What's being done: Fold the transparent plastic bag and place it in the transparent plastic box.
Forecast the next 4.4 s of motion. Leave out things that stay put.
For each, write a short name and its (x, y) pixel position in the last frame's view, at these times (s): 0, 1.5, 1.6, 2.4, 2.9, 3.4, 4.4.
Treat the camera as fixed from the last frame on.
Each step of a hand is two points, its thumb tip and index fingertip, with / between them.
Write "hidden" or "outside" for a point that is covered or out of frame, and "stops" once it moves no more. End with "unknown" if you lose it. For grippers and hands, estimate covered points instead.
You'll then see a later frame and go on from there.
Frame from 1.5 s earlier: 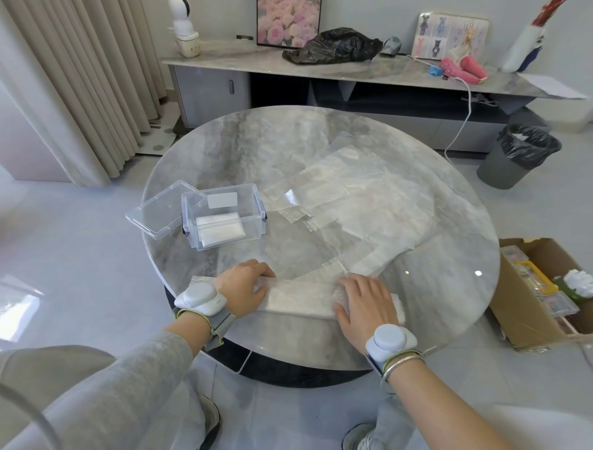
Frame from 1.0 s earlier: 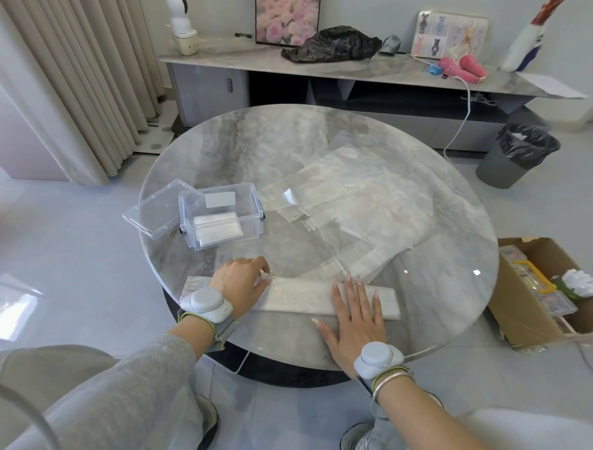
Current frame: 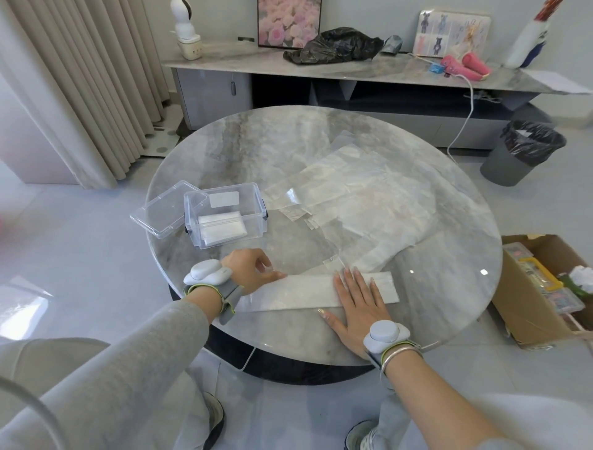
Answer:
transparent plastic bag: (304, 291) (300, 275) (300, 274) (301, 276) (302, 287) (301, 288) (300, 273)
left hand: (286, 272)/(269, 266) (293, 285)/(289, 286) (293, 285)/(289, 284) (292, 288)/(286, 286) (284, 308)/(295, 296) (281, 306)/(297, 304) (293, 304)/(295, 275)
right hand: (325, 307)/(339, 272) (312, 328)/(307, 296) (320, 328)/(308, 293) (330, 322)/(307, 314) (311, 333)/(300, 316) (321, 332)/(299, 326) (310, 298)/(319, 288)

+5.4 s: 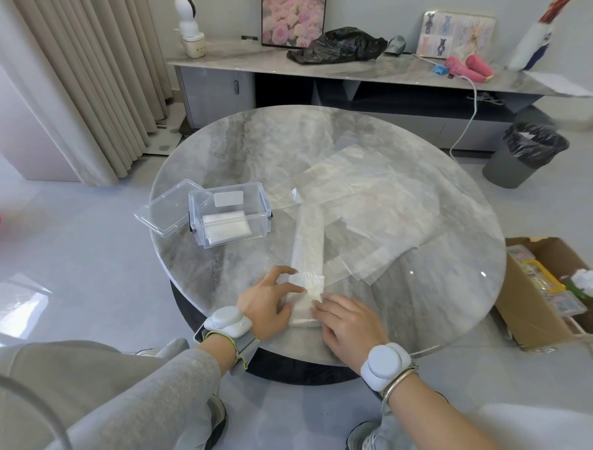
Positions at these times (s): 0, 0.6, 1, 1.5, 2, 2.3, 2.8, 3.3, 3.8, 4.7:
transparent plastic bag: (308, 274) (311, 268) (308, 275) (310, 281) (309, 285) (307, 287) (306, 287) (307, 291) stops
left hand: (288, 301)/(304, 291) (290, 304)/(306, 282) (300, 299)/(296, 302) (305, 314)/(297, 296) (298, 302)/(289, 307) (294, 296)/(284, 304) (295, 295)/(283, 302) (295, 295)/(280, 309) (294, 299)/(282, 311) (279, 325)/(298, 297)
right hand: (324, 324)/(312, 313) (330, 298)/(321, 294) (330, 320)/(315, 294) (318, 309)/(318, 307) (310, 297)/(318, 302) (310, 287)/(319, 300) (303, 302)/(325, 274) (307, 306)/(322, 282) (307, 314)/(321, 293) (307, 326)/(310, 295)

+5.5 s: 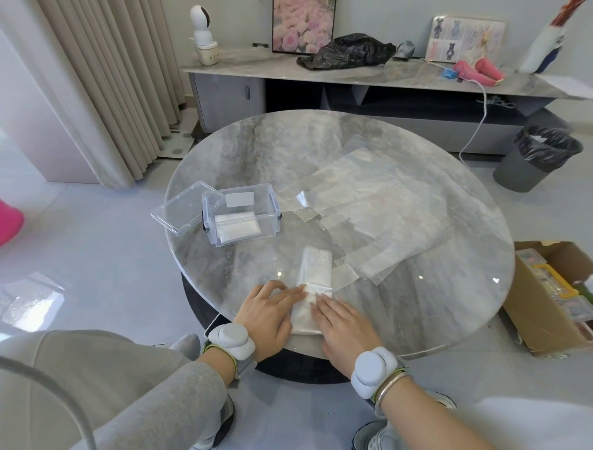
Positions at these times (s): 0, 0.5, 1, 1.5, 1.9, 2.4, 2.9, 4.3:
transparent plastic bag: (314, 290) (317, 297) (317, 303) (318, 302) (319, 304) (316, 305) (316, 304) (289, 255)
left hand: (286, 316)/(303, 296) (304, 310)/(293, 311) (302, 300)/(291, 314) (301, 305)/(289, 314) (302, 309)/(308, 285) (303, 312)/(307, 289) (307, 319)/(307, 289) (276, 253)/(274, 252)
right hand: (324, 343)/(314, 314) (329, 300)/(331, 310) (332, 292)/(333, 299) (314, 312)/(337, 290) (314, 312)/(336, 284) (321, 325)/(328, 298) (315, 310)/(324, 326) (306, 258)/(312, 250)

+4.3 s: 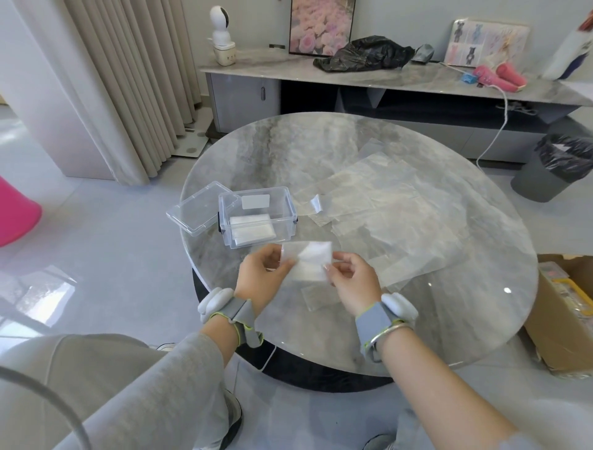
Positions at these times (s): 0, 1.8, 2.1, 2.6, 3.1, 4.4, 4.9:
transparent plastic bag: (307, 261) (250, 224) stops
transparent plastic bag: (404, 228) (404, 228) (404, 228) (394, 238) (355, 277) (336, 275) (345, 278)
left hand: (292, 259)/(291, 257) (241, 213)/(228, 235) (243, 209)/(225, 232) (301, 257)/(321, 242) (320, 332)/(327, 303) (259, 281)/(269, 290) (307, 287)/(311, 263)
right hand: (324, 265)/(329, 257) (257, 203)/(264, 207) (266, 193)/(271, 205) (351, 261)/(371, 241) (356, 319)/(364, 286) (380, 315)/(384, 316) (370, 313)/(377, 317)

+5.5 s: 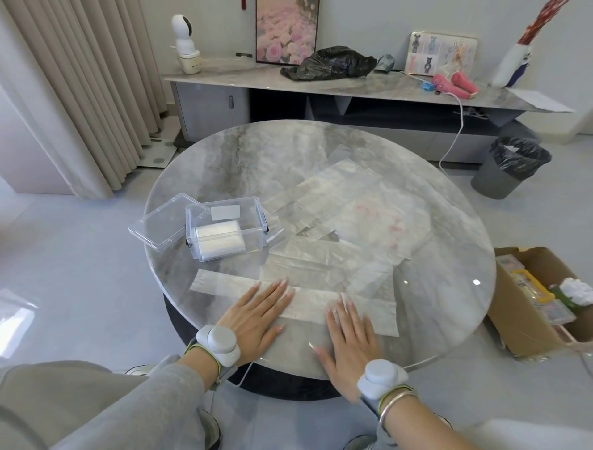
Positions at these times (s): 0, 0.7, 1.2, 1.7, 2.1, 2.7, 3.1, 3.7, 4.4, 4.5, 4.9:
transparent plastic bag: (320, 288) (316, 291) (335, 304) (337, 339) (327, 350) (305, 335) (305, 331) (296, 317) (290, 303) stops
left hand: (282, 321)/(288, 288) (278, 323)/(288, 313) (268, 333)/(292, 321) (301, 336)/(299, 317) (293, 334)/(308, 318) (275, 329)/(290, 302) (281, 345)/(302, 318) (292, 359)/(291, 322) (237, 323)/(250, 312) (234, 314)/(237, 309) (231, 296)/(215, 316)
right hand: (318, 336)/(335, 316) (374, 388)/(362, 363) (321, 337)/(315, 337) (323, 333)/(332, 328) (343, 339)/(340, 315) (329, 333)/(331, 324) (326, 325)/(332, 306) (305, 363)/(314, 337) (330, 332)/(326, 326) (333, 321)/(339, 324) (346, 305)/(356, 308)

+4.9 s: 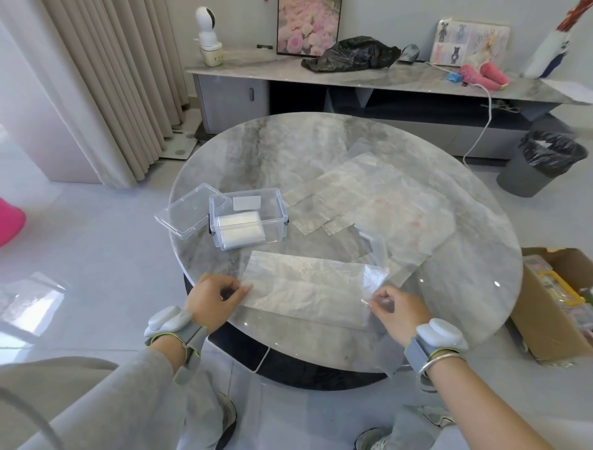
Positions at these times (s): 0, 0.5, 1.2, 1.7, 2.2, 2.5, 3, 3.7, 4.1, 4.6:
transparent plastic bag: (310, 290) (312, 290) (316, 292) (316, 296) (319, 295) (322, 296) (321, 297) (327, 293) (323, 297) (318, 293)
left hand: (251, 284)/(236, 302) (254, 301)/(241, 296) (284, 314)/(292, 281) (277, 317)/(287, 283) (277, 318)/(287, 283) (278, 318)/(287, 283) (278, 317)/(287, 283) (286, 325)/(294, 286) (267, 312)/(287, 295) (262, 282)/(268, 270)
right hand: (364, 298)/(374, 301) (366, 300)/(374, 293) (363, 304)/(378, 266) (372, 285)/(397, 299) (348, 355)/(335, 305) (416, 316)/(421, 291) (329, 353)/(324, 322) (351, 331)/(340, 323) (345, 334)/(334, 299) (352, 308)/(345, 292)

